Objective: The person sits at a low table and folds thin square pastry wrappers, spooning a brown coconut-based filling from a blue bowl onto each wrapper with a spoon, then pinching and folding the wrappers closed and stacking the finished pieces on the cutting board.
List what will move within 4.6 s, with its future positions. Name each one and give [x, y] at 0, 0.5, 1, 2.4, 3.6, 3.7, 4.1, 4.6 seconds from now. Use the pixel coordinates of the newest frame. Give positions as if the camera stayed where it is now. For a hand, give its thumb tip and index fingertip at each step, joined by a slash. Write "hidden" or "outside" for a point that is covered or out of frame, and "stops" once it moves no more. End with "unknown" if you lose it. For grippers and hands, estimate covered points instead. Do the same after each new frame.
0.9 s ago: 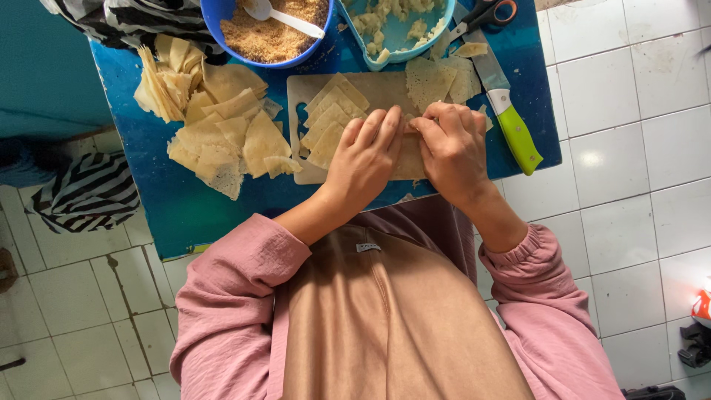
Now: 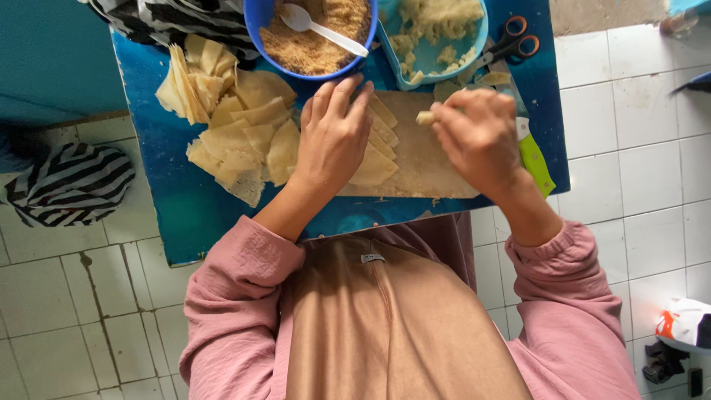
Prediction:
white plastic spoon: [322, 31] [322, 31] [322, 31] [337, 2] [438, 190] [442, 180] [354, 19] [327, 33]
thin triangular pastry wrapper: [371, 167] [371, 167] [393, 162] [425, 166] [421, 170] [422, 170] [427, 172] [421, 171]
left hand: [365, 116]/[368, 85] [349, 117]/[341, 116] [344, 132]/[340, 128] [408, 163]/[407, 149] [399, 177]/[397, 152] [403, 177]/[400, 151] [409, 168]/[410, 151] [410, 178]/[407, 171]

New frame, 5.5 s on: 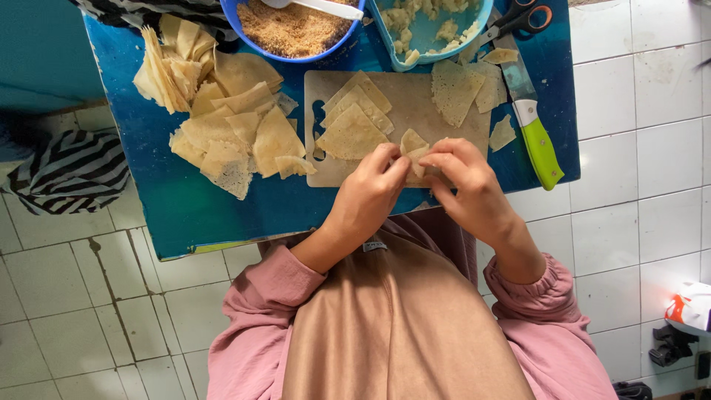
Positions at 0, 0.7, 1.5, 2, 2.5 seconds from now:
thin triangular pastry wrapper: [416, 156] [410, 150] [411, 143] stops
left hand: [402, 177]/[407, 162] [403, 165]/[399, 161] [398, 165]/[403, 154] [405, 151]/[402, 144] [395, 159]/[405, 137]
right hand: [433, 176]/[428, 160] [418, 164]/[423, 157] [421, 157]/[422, 147] [418, 157]/[418, 149] [422, 148]/[422, 139]

